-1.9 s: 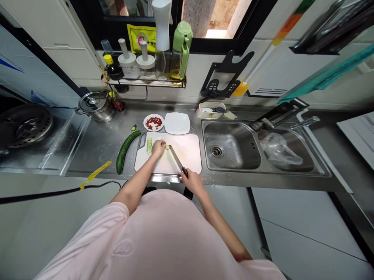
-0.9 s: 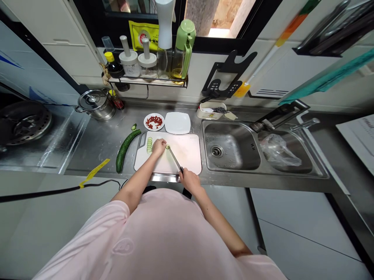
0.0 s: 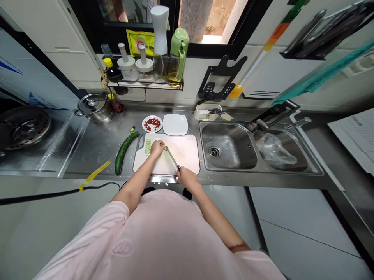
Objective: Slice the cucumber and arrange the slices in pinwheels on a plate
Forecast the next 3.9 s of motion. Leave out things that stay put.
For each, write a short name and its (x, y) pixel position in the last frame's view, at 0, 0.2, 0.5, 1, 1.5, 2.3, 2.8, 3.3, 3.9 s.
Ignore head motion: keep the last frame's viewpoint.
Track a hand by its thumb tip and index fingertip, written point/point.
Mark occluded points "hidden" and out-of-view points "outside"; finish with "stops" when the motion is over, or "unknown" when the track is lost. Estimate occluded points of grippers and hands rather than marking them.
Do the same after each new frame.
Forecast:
right hand: (179, 171)/(181, 172) (179, 171)/(181, 172) (179, 170)/(181, 172) (180, 170)/(181, 172) (180, 171)/(181, 172) (180, 171)/(181, 172) (181, 174)/(183, 176) (180, 173)/(182, 176) (182, 177)/(184, 179)

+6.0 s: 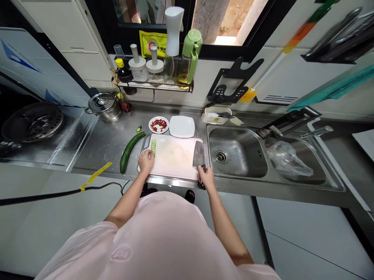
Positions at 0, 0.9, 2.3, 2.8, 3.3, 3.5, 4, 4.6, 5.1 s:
white square plate: (182, 126) (182, 126) (185, 128) (184, 133) (179, 146) (178, 149) (177, 150) (176, 152) (176, 154)
left hand: (153, 154)/(153, 153) (168, 138)/(168, 137) (173, 133)/(172, 135) (170, 137)/(170, 139) (166, 152)/(163, 154) (165, 156)/(162, 157) (165, 160)/(161, 161) (163, 162)/(162, 162) (151, 158)/(150, 158)

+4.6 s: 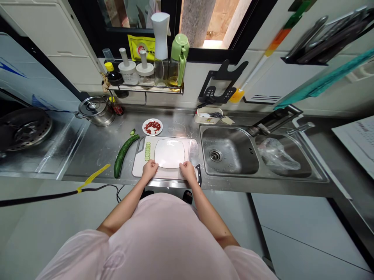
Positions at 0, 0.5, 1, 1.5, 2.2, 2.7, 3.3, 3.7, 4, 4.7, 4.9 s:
thin cucumber slice: (147, 159) (147, 159) (147, 159) (147, 157) (165, 150) (169, 151) (167, 150) (168, 149) (168, 149) (169, 144) (170, 144)
left hand: (158, 164)/(157, 164) (145, 161)/(144, 161) (148, 159)/(144, 159) (148, 159)/(145, 160) (164, 151)/(163, 148) (164, 150)/(167, 159) (167, 152)/(166, 151) (169, 151)/(168, 150) (169, 150)/(167, 150) (169, 146)/(167, 144) (170, 145)/(167, 143)
right hand: (181, 164)/(182, 165) (184, 163)/(185, 163) (185, 164)/(184, 165) (185, 164)/(184, 165) (170, 150)/(168, 148) (172, 151)/(170, 152) (170, 156)/(169, 155) (170, 153)/(168, 153) (171, 153)/(169, 154) (172, 146)/(170, 147) (171, 145)/(171, 146)

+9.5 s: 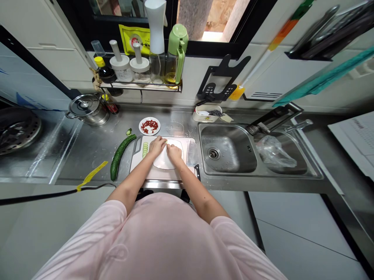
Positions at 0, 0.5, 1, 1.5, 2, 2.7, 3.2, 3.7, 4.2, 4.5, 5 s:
thin cucumber slice: hidden hidden hidden hidden (145, 156) (144, 157) (146, 156) (160, 150) (164, 148) stops
left hand: (166, 144)/(167, 141) (166, 144)/(167, 141) (166, 144)/(166, 141) (157, 146)/(157, 143) (144, 157)/(144, 155) (144, 159)/(141, 158) (146, 156)/(144, 156) (158, 151)/(155, 149) (161, 148)/(159, 144) (163, 148)/(166, 155) (166, 146)/(166, 149)
right hand: (168, 147)/(168, 146) (168, 147)/(168, 146) (170, 147)/(169, 146) (171, 150)/(170, 147) (172, 158)/(171, 154) (174, 160)/(171, 156) (173, 159)/(171, 156) (165, 150)/(164, 146) (167, 147)/(166, 148) stops

